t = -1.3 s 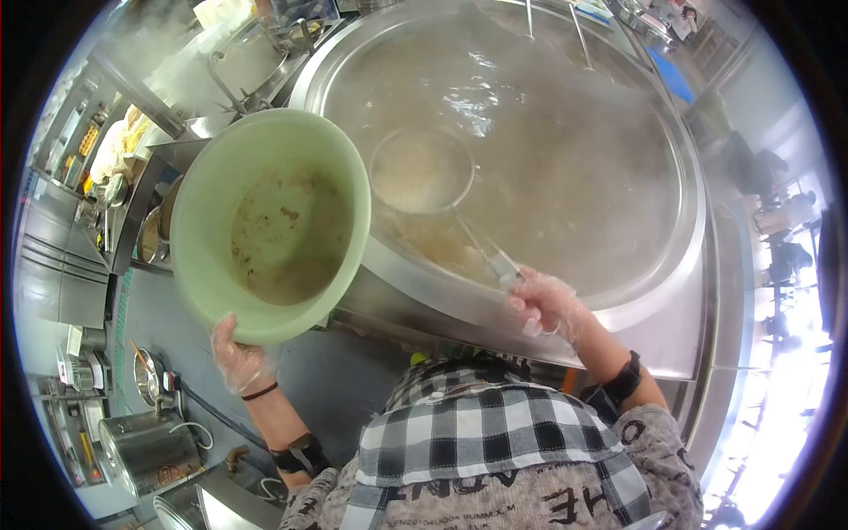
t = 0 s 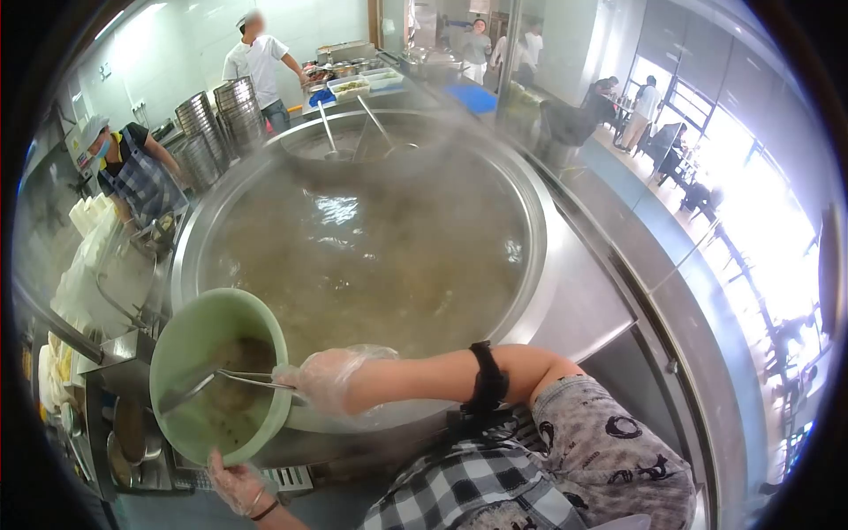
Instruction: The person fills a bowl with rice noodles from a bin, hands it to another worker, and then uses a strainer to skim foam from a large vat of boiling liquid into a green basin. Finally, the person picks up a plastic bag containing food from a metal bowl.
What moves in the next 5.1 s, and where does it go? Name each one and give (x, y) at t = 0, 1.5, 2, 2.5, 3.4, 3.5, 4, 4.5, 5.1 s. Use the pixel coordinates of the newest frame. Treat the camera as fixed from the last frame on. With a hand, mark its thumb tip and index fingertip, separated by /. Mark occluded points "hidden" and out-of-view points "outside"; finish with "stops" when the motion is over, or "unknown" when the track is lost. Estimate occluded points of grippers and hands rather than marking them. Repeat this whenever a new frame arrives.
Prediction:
green plastic basin: (220, 378) (193, 443) (207, 472) (223, 503) (224, 471) (224, 468) (225, 461) (240, 430) (261, 411)
wire mesh skimmer: (188, 391) (372, 306) (283, 269) (232, 302) (322, 301) (344, 284) (362, 302) (430, 323) (249, 344)
left hand: (231, 459)/(213, 448) (211, 526)/(209, 520) outside outside outside outside outside (261, 517)/(242, 511) (285, 486)/(268, 483)
right hand: (319, 392)/(290, 385) (483, 339)/(488, 337) (345, 313)/(346, 309) (307, 341)/(310, 338) (425, 351)/(434, 352) (432, 340)/(441, 342) (478, 358)/(479, 358) (546, 358)/(545, 354) (463, 383)/(438, 367)

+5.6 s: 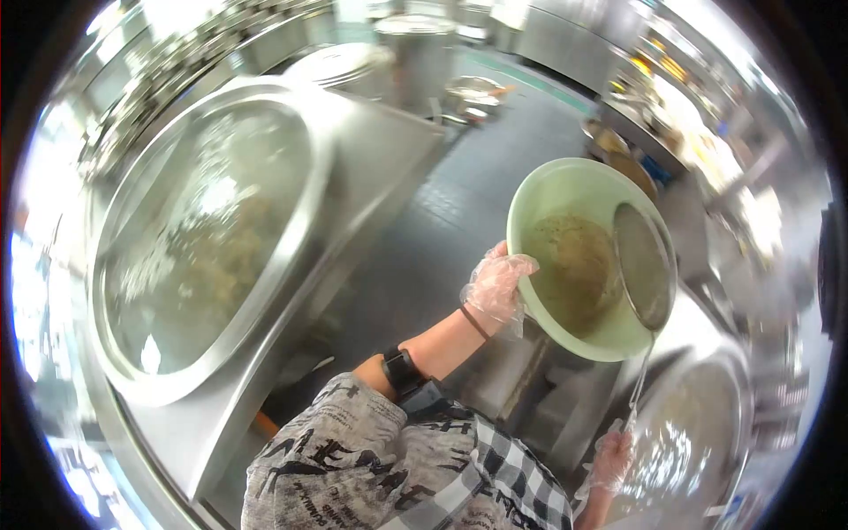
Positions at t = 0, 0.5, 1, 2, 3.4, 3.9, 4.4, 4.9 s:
green plastic basin: (590, 260) (398, 179) (229, 326) (158, 420) (169, 437) stops
wire mesh skimmer: (641, 265) (451, 59) (299, 144) (188, 199) (132, 268) (190, 229) (135, 303) (186, 236)
left hand: (530, 264)/(529, 245) (359, 234)/(348, 221) (246, 418)/(239, 417) (181, 491)/(180, 486) (191, 499)/(191, 495) stops
right hand: (612, 431)/(618, 419) (576, 194)/(566, 208) (374, 161)/(374, 168) (208, 216)/(210, 215) (172, 272)/(173, 276) (229, 243)/(230, 243) (180, 313)/(179, 317) (230, 258)/(232, 258)

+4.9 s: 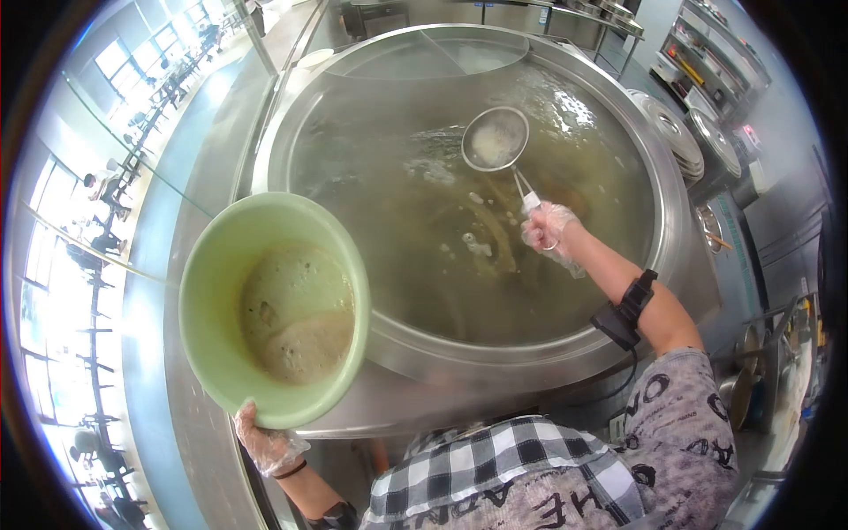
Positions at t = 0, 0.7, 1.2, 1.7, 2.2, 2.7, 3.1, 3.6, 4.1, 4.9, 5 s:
green plastic basin: (274, 310) (279, 295) (290, 308) (281, 316) (274, 332) (262, 353) (257, 342) (260, 355) (261, 354) (262, 343) (262, 339)
wire mesh skimmer: (496, 139) (347, 111) (313, 304) (307, 264) (581, 87) (484, 93) (481, 50) (518, 56) (486, 48) (406, 80) (387, 82)
left hand: (249, 408)/(247, 395) (249, 388)/(246, 377) (260, 399)/(256, 388) (259, 400)/(252, 387) (282, 434)/(267, 428) (273, 462)/(265, 451) (271, 458)/(265, 449) (285, 467)/(270, 461) (271, 470)/(267, 456) (284, 461)/(281, 451) (284, 459)/(281, 448)
right hand: (526, 211)/(525, 211) (472, 259)/(454, 250) (506, 351)/(486, 323) (502, 363)/(484, 353) (612, 155)/(605, 162) (508, 128)/(505, 137) (519, 95)/(515, 101) (522, 90)/(527, 97) (511, 75)/(512, 83) (448, 105)/(449, 108) (430, 111)/(431, 113)

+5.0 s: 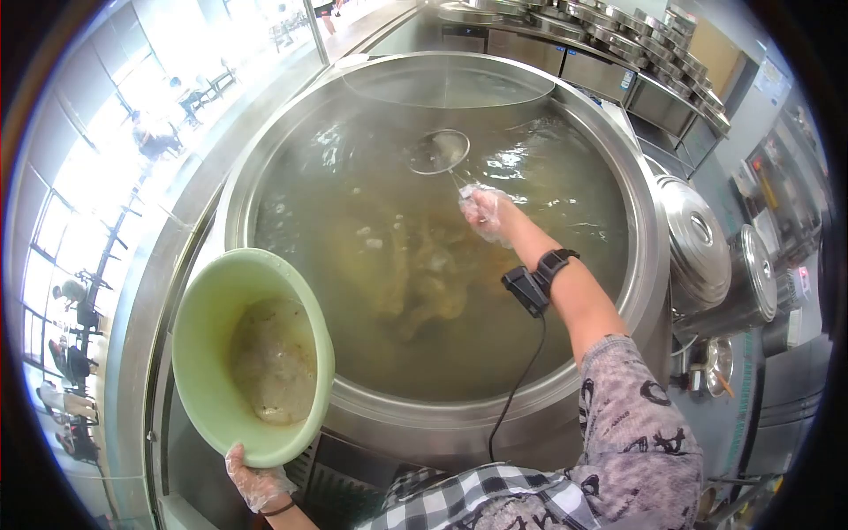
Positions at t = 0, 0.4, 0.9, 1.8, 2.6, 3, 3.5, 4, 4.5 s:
green plastic basin: (253, 358) (265, 331) (268, 327) (260, 341) (447, 381) (578, 515) outside outside hidden
wire mesh skimmer: (439, 151) (348, 117) (228, 331) (206, 361) (487, 407) outside outside outside hidden
left hand: (239, 446)/(240, 436) (233, 419)/(227, 411) (220, 405)/(210, 389) (204, 415)/(196, 394) (326, 409)/(336, 375) (522, 481)/(545, 464) outside outside outside
right hand: (471, 195)/(471, 198) (449, 181)/(444, 193) (441, 402)/(415, 370) (342, 424)/(346, 390) outside outside outside outside outside

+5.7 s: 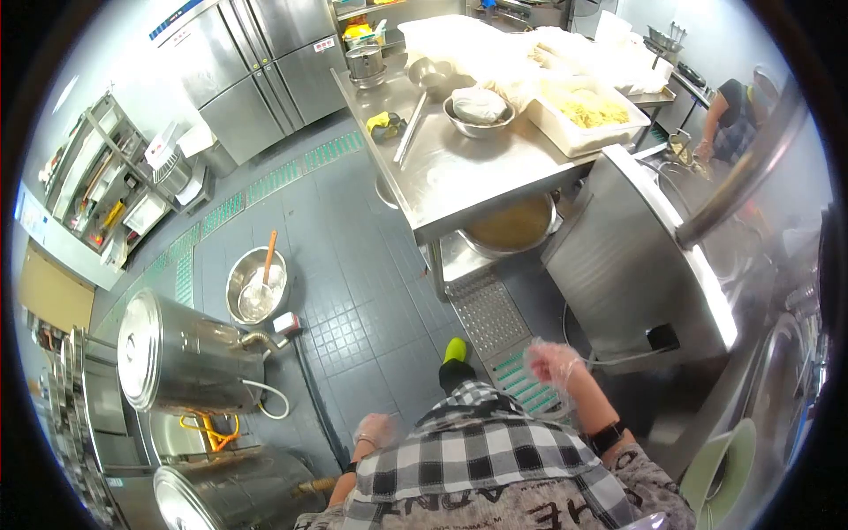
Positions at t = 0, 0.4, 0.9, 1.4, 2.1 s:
metal bowl of food pieces: (478, 119) (478, 119) (479, 116) (461, 146) (548, 346)
tied white bag of food: (477, 106) (477, 106) (477, 106) (464, 161) (535, 339)
left hand: (390, 429)/(386, 427) (347, 351)/(344, 353) (334, 163)/(336, 170) (458, 134)/(460, 118) (555, 310)/(559, 296)
right hand: (533, 348)/(529, 355) (486, 167)/(485, 175) (483, 133)/(485, 136) (473, 179)/(472, 185) (524, 403)/(530, 399)

